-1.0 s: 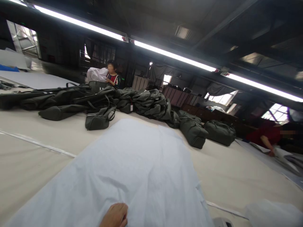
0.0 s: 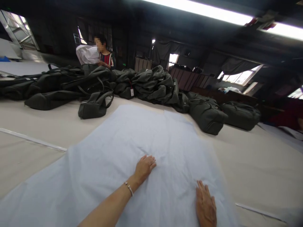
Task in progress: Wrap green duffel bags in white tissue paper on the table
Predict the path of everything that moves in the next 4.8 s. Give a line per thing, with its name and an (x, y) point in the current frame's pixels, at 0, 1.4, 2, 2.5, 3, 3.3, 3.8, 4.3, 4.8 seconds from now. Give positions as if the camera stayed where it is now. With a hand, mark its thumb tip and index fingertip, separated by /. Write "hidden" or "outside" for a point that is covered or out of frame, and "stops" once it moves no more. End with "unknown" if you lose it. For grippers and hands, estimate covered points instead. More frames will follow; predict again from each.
white tissue paper sheet: (137, 167) (133, 169) (135, 163) (130, 163) (121, 177) (122, 175) (126, 163) stops
left hand: (155, 165)/(157, 163) (152, 161)/(151, 163) (135, 145)/(135, 148) (122, 142)/(127, 142) (122, 214)/(124, 215) (115, 198)/(125, 187) (80, 212)/(84, 189) (146, 180)/(143, 158) (143, 177)/(145, 162)
right hand: (199, 192)/(197, 183) (158, 167)/(162, 176) (185, 174)/(194, 168) (201, 179)/(198, 177) unknown

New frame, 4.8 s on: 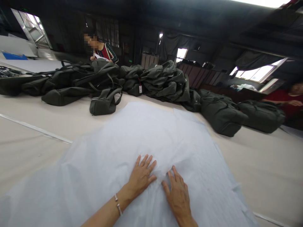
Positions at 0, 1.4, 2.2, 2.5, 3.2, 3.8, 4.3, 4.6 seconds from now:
left hand: (155, 177)/(157, 162) (150, 204)/(152, 169) unknown
right hand: (165, 181)/(168, 171) (167, 162)/(176, 155) (159, 163)/(164, 155) (160, 163)/(160, 158) (162, 163)/(162, 156) (163, 164)/(163, 155) (165, 167)/(162, 158) (163, 170)/(162, 162)

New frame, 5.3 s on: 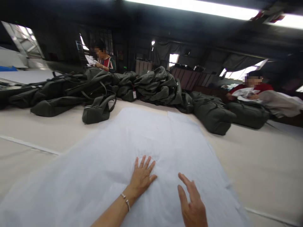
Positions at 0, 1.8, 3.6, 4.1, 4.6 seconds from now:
white tissue paper sheet: (135, 169) (135, 169) (135, 169) outside outside
right hand: (181, 190)/(181, 178) (201, 181)/(200, 177) unknown

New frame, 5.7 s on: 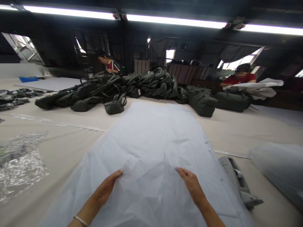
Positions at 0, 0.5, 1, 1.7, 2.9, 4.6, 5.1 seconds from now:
white tissue paper sheet: (147, 164) (145, 163) (147, 159) (145, 157) (145, 163) stops
left hand: (125, 173)/(128, 173) (120, 176)/(121, 181) (131, 176)/(133, 176) (152, 182)/(155, 185) (163, 164)/(163, 147) (131, 220)/(135, 201) unknown
right hand: (177, 169)/(173, 170) (163, 163)/(159, 165) (156, 180)/(156, 168) unknown

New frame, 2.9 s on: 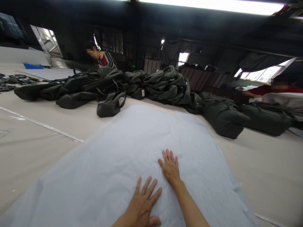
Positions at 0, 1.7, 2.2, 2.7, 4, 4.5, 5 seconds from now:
left hand: (158, 226)/(163, 189) outside unknown
right hand: (160, 159)/(163, 151) outside outside (173, 207)/(177, 186) (164, 151)/(165, 142) (173, 175)/(174, 162) unknown

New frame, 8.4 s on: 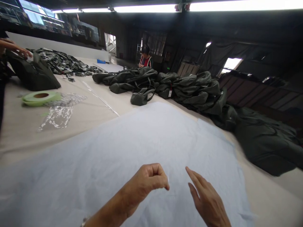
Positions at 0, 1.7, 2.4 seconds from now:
left hand: (169, 183)/(165, 184) (144, 194)/(143, 193) (156, 183)/(156, 188)
right hand: (186, 186)/(185, 172) (179, 145)/(181, 147) (162, 176)/(155, 175)

